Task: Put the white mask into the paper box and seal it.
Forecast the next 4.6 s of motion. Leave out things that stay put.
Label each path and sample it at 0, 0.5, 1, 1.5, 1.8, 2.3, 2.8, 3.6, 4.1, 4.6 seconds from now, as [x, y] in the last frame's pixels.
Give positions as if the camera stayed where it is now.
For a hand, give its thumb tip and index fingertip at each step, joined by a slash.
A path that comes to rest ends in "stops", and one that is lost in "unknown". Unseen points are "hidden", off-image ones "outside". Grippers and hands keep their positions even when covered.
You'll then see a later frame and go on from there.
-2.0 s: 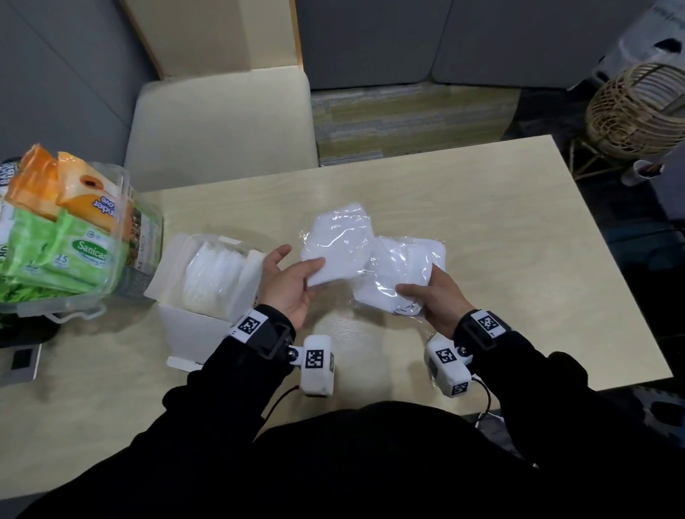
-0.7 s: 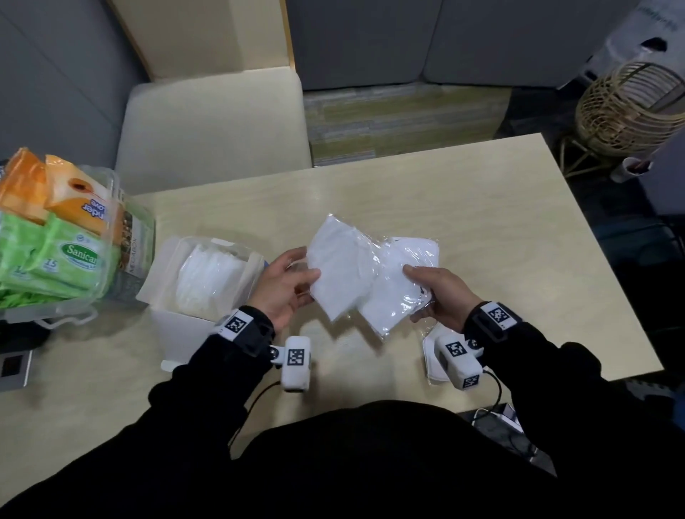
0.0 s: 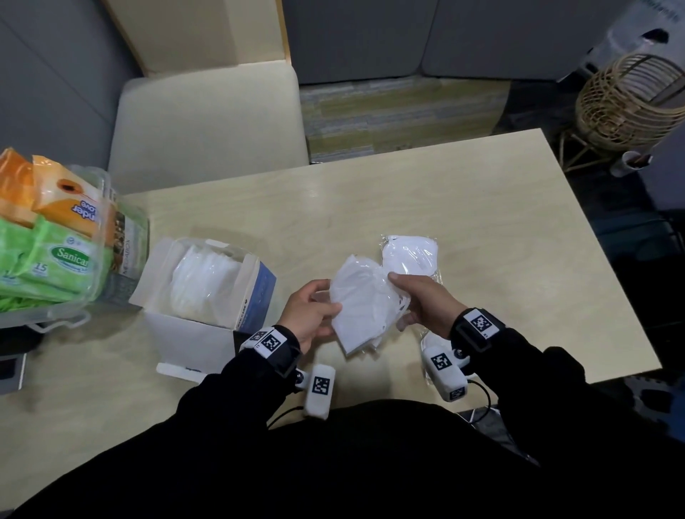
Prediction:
white mask in clear wrapper: [364, 303] [360, 302] [365, 300] [367, 297] [358, 302] [334, 316] [339, 305] [341, 289] [341, 303] [328, 304]
white mask in clear wrapper: [411, 257] [411, 257] [411, 257] [411, 257] [411, 257] [398, 259] [378, 249] hidden hidden hidden
left hand: [339, 309]/[338, 287] [334, 307]/[337, 279] [342, 310]/[334, 285] [354, 315]/[338, 282] [344, 296]/[342, 286] [326, 310]/[320, 304] [328, 302]/[322, 292] [327, 268]/[323, 272] [337, 293]/[323, 285] [304, 298]/[287, 290]
right hand: [385, 279]/[376, 291] [387, 283]/[377, 288] [394, 267]/[378, 281] [375, 298]/[374, 282] [378, 269]/[377, 276] [404, 271]/[411, 261] [399, 266]/[404, 250] [367, 298]/[385, 304] [393, 297]/[404, 290] [365, 303]/[371, 286]

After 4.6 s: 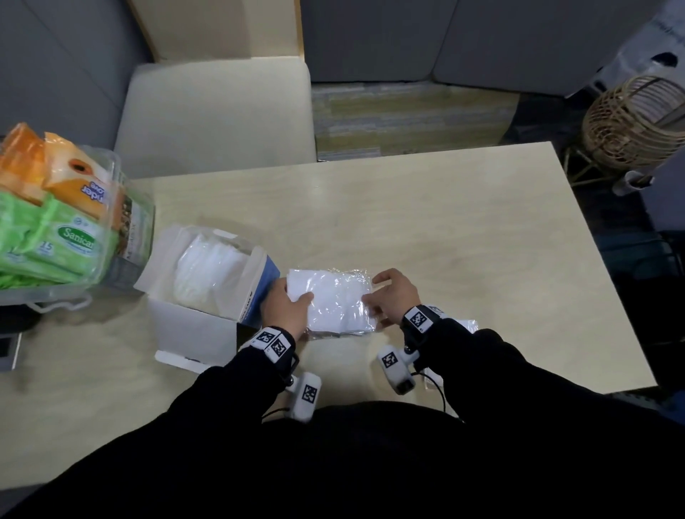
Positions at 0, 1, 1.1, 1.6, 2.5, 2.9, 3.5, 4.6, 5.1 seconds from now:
white mask in clear wrapper: [331, 302] [342, 304] [342, 304] [327, 294] [338, 299] [339, 275] [342, 281] [200, 209] [222, 276]
white mask in clear wrapper: [455, 342] [454, 359] [449, 356] [410, 330] hidden hidden hidden hidden hidden
blue and white KN95 paper box: [207, 295] [207, 295] [207, 295] [207, 295] [207, 295] [207, 295] [207, 295] [207, 295] [192, 306]
left hand: [307, 295]/[290, 285] [318, 288]/[296, 282] [319, 286]/[297, 280] [315, 291]/[294, 280] [331, 302]/[309, 290] [335, 305]/[314, 264] [344, 302]/[321, 270] [190, 215]/[162, 178] [206, 280]/[190, 245]
right hand: [368, 303]/[375, 287] [447, 352]/[430, 311] [439, 348]/[426, 309] [397, 301]/[405, 301] [343, 300]/[358, 287] [348, 297]/[356, 264] [351, 300]/[362, 268] [260, 236]/[292, 187] [256, 273]/[248, 250]

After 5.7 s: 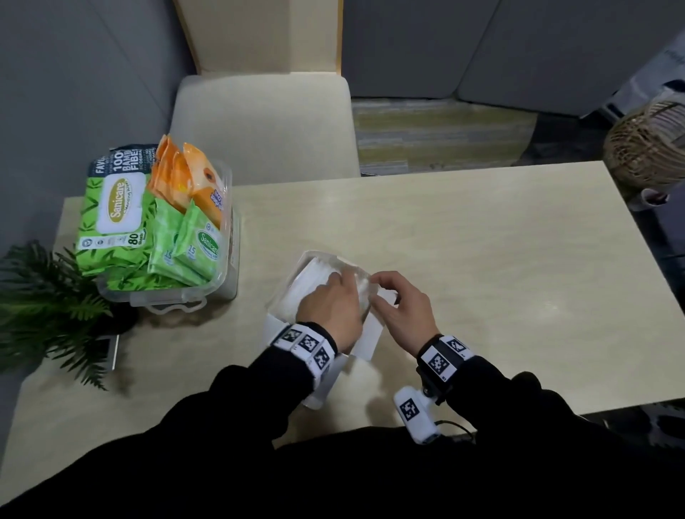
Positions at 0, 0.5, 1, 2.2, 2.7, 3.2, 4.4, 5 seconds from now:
white mask in clear wrapper: [358, 294] [348, 307] hidden hidden hidden hidden hidden hidden
blue and white KN95 paper box: [324, 321] [333, 321] [346, 300] [392, 302] [391, 303] [395, 303] [393, 283] [392, 278]
left hand: [351, 308]/[344, 270] [336, 304]/[334, 292] [319, 286]/[298, 290] [356, 331]/[352, 297] [350, 308]/[326, 255] [342, 297]/[348, 266] [374, 324]/[361, 287] [379, 315]/[361, 276]
right hand: [373, 295]/[371, 283] [374, 296]/[371, 282] [379, 323]/[379, 327] [417, 322]/[414, 289] [417, 299]/[431, 259] [422, 289]/[415, 270] [393, 327]/[407, 316] [402, 314]/[404, 303]

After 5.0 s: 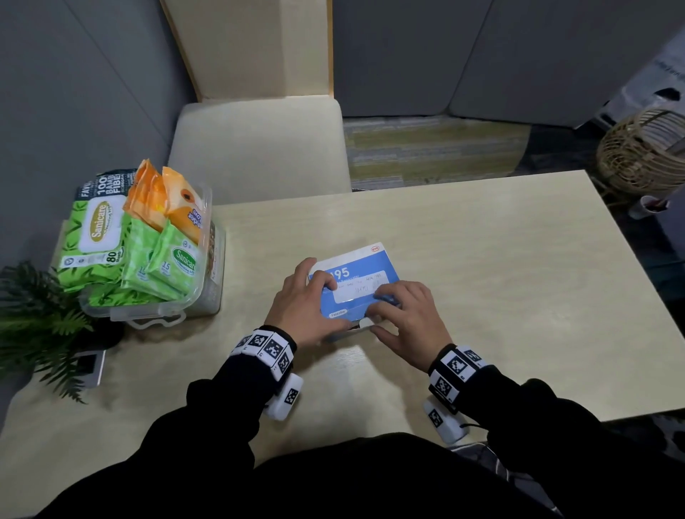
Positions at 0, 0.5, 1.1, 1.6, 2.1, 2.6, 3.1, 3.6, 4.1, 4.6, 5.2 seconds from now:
left hand: [351, 326]/[333, 288] [353, 324]/[333, 275] [352, 323]/[331, 265] [369, 331]/[365, 327] [365, 330]/[366, 324] [360, 334]/[365, 322] [365, 330]/[362, 327] [365, 325]/[360, 330] [361, 327]/[361, 326] [364, 319]/[347, 275] [341, 331]/[331, 256]
right hand: [374, 325]/[375, 314] [373, 325]/[373, 317] [370, 324]/[373, 319] [387, 306]/[367, 262] [393, 310]/[362, 262] [391, 314]/[388, 289] [389, 299]/[381, 267] [377, 301]/[367, 253] [379, 302]/[374, 254] [377, 320]/[373, 255] [378, 334]/[371, 264]

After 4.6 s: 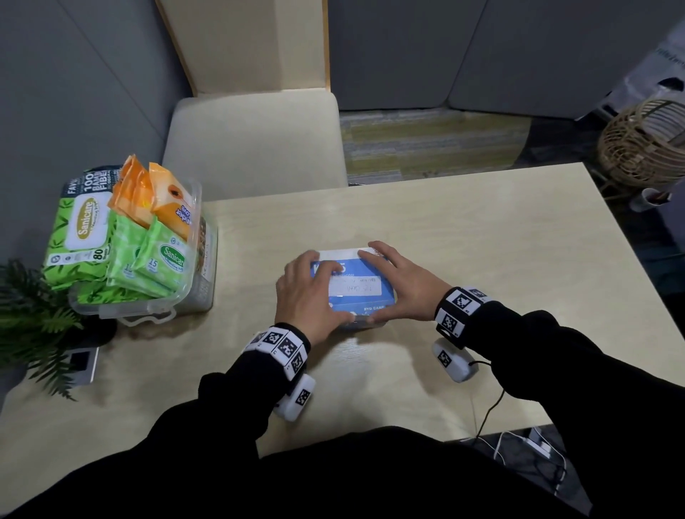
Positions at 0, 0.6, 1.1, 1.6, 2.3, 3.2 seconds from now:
blue and white KN95 paper box: [354, 287] [351, 289] [344, 281] [287, 308] [289, 314] [193, 363]
left hand: [354, 315]/[337, 271] [332, 327]/[322, 252] [329, 323]/[307, 264] [250, 319]/[244, 334] [250, 301]/[231, 293] [164, 397]/[162, 369]
right hand: [367, 316]/[364, 251] [368, 331]/[362, 259] [371, 312]/[381, 262] [327, 299]/[331, 270] [315, 287]/[324, 283] [230, 333]/[237, 321]

